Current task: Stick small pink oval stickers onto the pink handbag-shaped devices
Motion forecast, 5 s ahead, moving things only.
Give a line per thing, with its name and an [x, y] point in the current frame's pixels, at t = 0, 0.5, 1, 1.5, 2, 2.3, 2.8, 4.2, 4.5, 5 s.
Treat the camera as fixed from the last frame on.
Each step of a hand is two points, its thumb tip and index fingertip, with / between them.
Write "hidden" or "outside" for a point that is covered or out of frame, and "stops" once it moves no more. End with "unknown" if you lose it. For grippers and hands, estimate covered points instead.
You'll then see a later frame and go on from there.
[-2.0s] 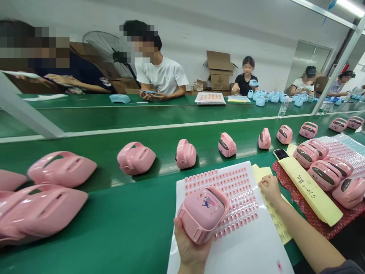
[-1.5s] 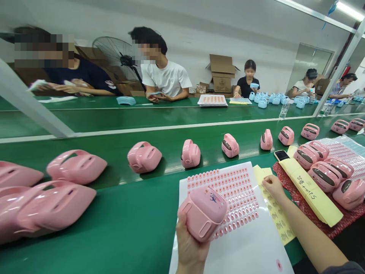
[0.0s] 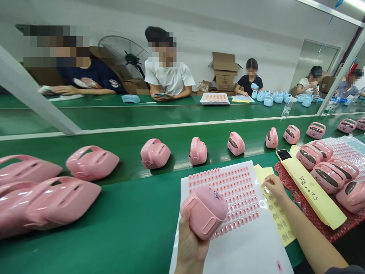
pink handbag-shaped device: [205, 212] [221, 204] [220, 205] [216, 207] [185, 222] [187, 206] [192, 207] [179, 229] [200, 220] [223, 217]
left hand: [193, 200]/[197, 194] [209, 194]/[206, 186] [209, 195]/[204, 186] [199, 199]/[203, 191] [160, 228]/[170, 206] [159, 218]/[176, 194] [169, 217]/[184, 199] [154, 246]/[154, 223] [206, 241]/[175, 204] [221, 239]/[212, 197]
right hand: [264, 182]/[265, 184] [234, 194]/[236, 195] [223, 198]/[226, 199] [231, 179]/[229, 177] [219, 171]/[210, 162] [209, 186]/[219, 170] [205, 202]/[219, 180] [216, 172]/[208, 159] [212, 177]/[212, 157] [225, 204]/[218, 175]

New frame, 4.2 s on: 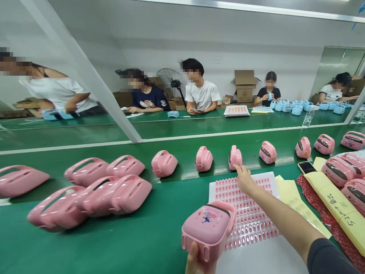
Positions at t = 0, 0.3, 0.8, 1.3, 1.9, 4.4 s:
pink handbag-shaped device: [208, 229] [227, 224] [248, 228] [248, 230] [252, 242] [303, 146]
pink handbag-shaped device: [235, 158] [235, 158] [235, 158] [235, 158] [235, 158] [246, 217]
left hand: [190, 240]/[189, 219] [232, 245]/[207, 205] [245, 246]/[237, 203] [247, 246]/[241, 206] outside/[232, 219] [222, 210]/[228, 197]
right hand: [239, 179]/[232, 166] [237, 184]/[237, 164] [250, 211]/[243, 182] [252, 212]/[240, 187] [249, 208]/[243, 190] [283, 195]/[281, 190]

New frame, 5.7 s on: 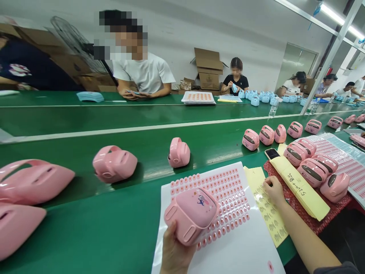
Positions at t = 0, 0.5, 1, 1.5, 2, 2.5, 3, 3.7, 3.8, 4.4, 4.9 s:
pink handbag-shaped device: [192, 214] [191, 214] [209, 212] [209, 216] [207, 215] [196, 226] [175, 243] [169, 229] [169, 229] [172, 230] [164, 233]
left hand: [173, 215]/[179, 198] [178, 215]/[182, 197] [196, 204]/[197, 198] [198, 206]/[195, 202] [195, 206]/[194, 201] [180, 218]/[186, 209] [161, 243]/[162, 226] [145, 235]/[168, 210] [146, 236]/[168, 210] [154, 237]/[173, 211] [143, 243]/[166, 214]
right hand: [265, 183]/[265, 186] [264, 184]/[265, 187] [237, 192]/[238, 195] [215, 207]/[217, 209] [215, 204]/[217, 209] [216, 183]/[211, 181] [197, 180]/[189, 165] [185, 217]/[204, 191] [187, 216]/[204, 192] [194, 225]/[187, 207] [186, 243]/[173, 230]

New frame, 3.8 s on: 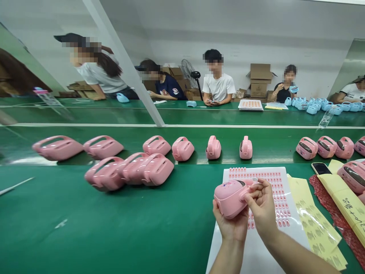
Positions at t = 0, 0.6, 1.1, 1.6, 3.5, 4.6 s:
pink handbag-shaped device: [233, 198] [231, 201] [228, 200] [212, 209] [254, 234] [257, 202]
left hand: [218, 197]/[229, 185] [221, 201]/[231, 188] [215, 201]/[228, 188] [192, 210]/[200, 194] [251, 271]/[252, 216] [252, 206]/[244, 182]
right hand: [245, 193]/[256, 181] [250, 202]/[251, 185] [242, 214]/[241, 198] [244, 169]/[243, 155] [249, 202]/[243, 178] [261, 192]/[262, 180]

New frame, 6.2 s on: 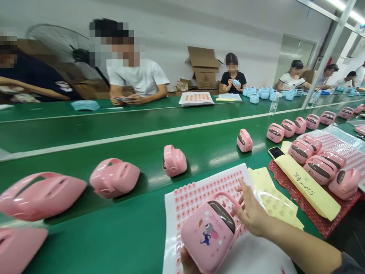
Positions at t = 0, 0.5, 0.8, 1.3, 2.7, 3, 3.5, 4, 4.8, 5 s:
pink handbag-shaped device: [209, 234] [207, 223] [195, 227] [203, 242] [192, 247] outside outside [154, 265] [159, 256] [159, 264]
left hand: [180, 243]/[198, 214] [175, 228]/[192, 206] [166, 219]/[181, 203] [193, 220]/[192, 206] [170, 239]/[183, 219] outside/[168, 253] outside/[150, 232] [148, 255]/[165, 222] [144, 259]/[170, 222] [152, 256]/[169, 221]
right hand: [236, 201]/[235, 183] [266, 188]/[269, 192] [270, 186]/[273, 191] [216, 217]/[218, 219] [218, 195]/[213, 194] [198, 186]/[189, 176] [187, 218]/[201, 196] [189, 227]/[203, 200] [201, 233]/[182, 228] [185, 233]/[203, 183]

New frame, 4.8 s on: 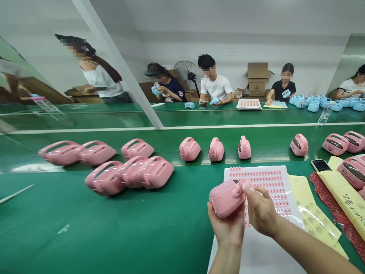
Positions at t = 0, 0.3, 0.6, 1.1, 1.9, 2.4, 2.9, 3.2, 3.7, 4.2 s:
pink handbag-shaped device: [228, 198] [231, 199] [229, 202] [213, 214] [240, 216] [246, 220] [255, 236] [248, 212] [269, 181] [279, 145]
left hand: [215, 199]/[227, 186] [218, 200]/[227, 185] [210, 206]/[225, 187] [197, 223]/[196, 205] [248, 241]/[232, 201] [253, 242]/[237, 207] [259, 268]/[246, 224] [228, 212]/[235, 190] [249, 187]/[252, 182] [263, 195]/[264, 197]
right hand: [248, 200]/[239, 189] [238, 195]/[253, 166] [240, 205]/[250, 174] [241, 169]/[240, 155] [238, 201]/[237, 175] [249, 203]/[243, 183] [245, 217]/[240, 178] [257, 184]/[254, 181] [276, 163]/[280, 154] [281, 136]/[286, 128]

